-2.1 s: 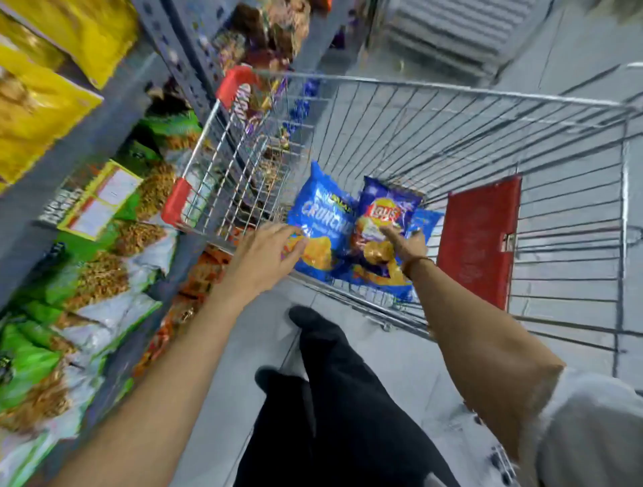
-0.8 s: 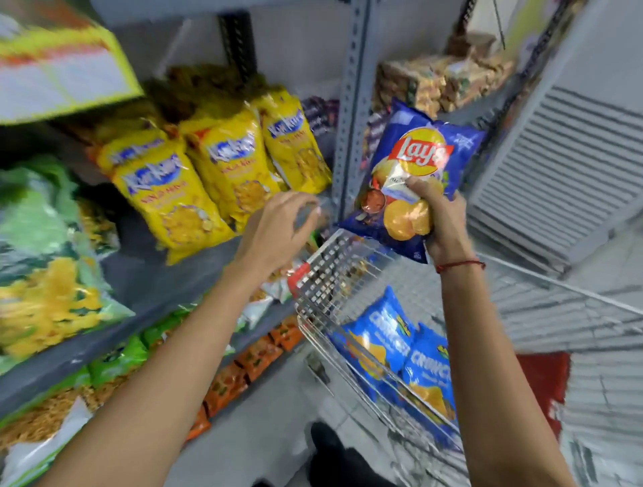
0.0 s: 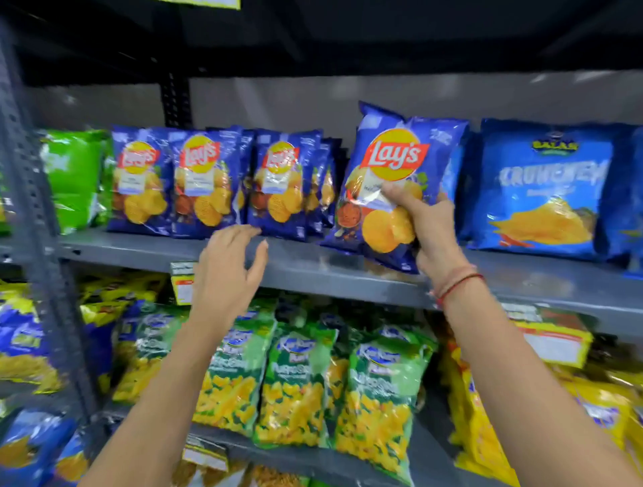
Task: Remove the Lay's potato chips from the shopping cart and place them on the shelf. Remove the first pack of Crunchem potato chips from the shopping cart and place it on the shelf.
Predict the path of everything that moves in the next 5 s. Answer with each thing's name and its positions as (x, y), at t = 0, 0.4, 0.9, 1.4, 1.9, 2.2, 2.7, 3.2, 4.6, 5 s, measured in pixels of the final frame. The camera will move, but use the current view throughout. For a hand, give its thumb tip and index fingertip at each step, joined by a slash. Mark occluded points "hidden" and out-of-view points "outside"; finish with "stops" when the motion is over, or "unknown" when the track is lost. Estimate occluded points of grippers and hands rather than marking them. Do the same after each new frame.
dark blue Lay's chips bag: (394, 188) (287, 189) (287, 193) (292, 190) stops
left hand: (264, 243)/(257, 236) (242, 252)/(241, 259) (240, 254)/(240, 260) (312, 235)/(311, 229) outside outside outside outside outside outside/(632, 168)
right hand: (379, 193)/(393, 178) (265, 183)/(300, 173) (262, 189)/(301, 181) (364, 193)/(385, 187) outside outside outside outside outside outside

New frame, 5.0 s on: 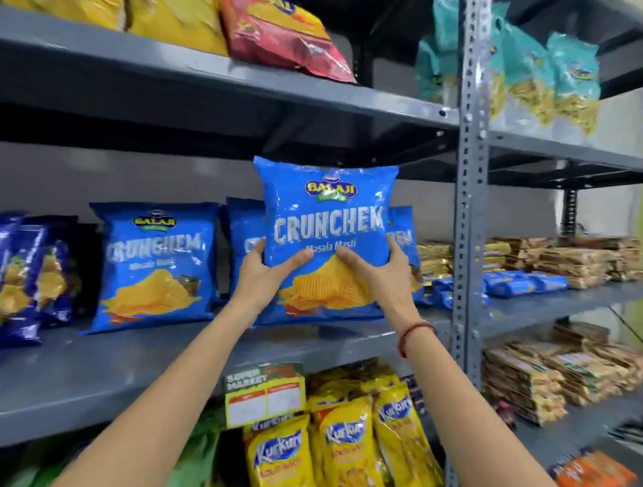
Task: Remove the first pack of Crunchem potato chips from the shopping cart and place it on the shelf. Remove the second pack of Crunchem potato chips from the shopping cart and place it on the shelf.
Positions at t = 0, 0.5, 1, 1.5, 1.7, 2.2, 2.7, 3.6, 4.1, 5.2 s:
blue Crunchem chips bag: (325, 241) (282, 267) (287, 267) stops
blue Crunchem chips bag: outside outside outside outside outside outside outside outside outside (135, 264)
left hand: (312, 254)/(296, 243) (274, 270)/(260, 269) (307, 290)/(295, 270) outside outside outside outside outside outside/(460, 478) (128, 298)/(113, 279)
right hand: (337, 252)/(358, 239) (294, 265)/(311, 261) (369, 298)/(384, 288) outside outside outside outside outside outside (166, 259)/(177, 248)

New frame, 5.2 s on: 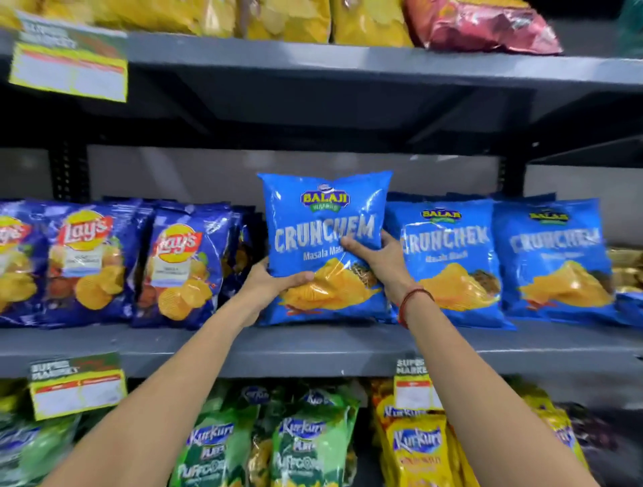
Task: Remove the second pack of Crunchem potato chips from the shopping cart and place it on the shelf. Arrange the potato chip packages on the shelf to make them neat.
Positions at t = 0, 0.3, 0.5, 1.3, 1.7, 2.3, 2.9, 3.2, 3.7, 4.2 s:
blue Crunchem chips bag: (325, 248) (321, 258) (322, 259) (317, 265) (317, 265) (317, 265) (317, 265) (318, 261) (318, 254) (328, 255)
left hand: (314, 276)/(297, 259) (313, 278)/(296, 261) (311, 278)/(296, 263) (138, 308)/(126, 287) (134, 337)/(136, 341) (128, 339)/(132, 340) (241, 274)/(239, 269) (279, 236)/(277, 255) (283, 243)/(285, 248) (326, 230)/(305, 213)
right hand: (341, 245)/(349, 236) (334, 250)/(343, 247) (330, 245)/(350, 248) (172, 294)/(230, 259) (164, 308)/(206, 284) (169, 305)/(210, 285) (326, 240)/(349, 230) (337, 239)/(369, 249) (346, 237)/(365, 241) (398, 213)/(419, 203)

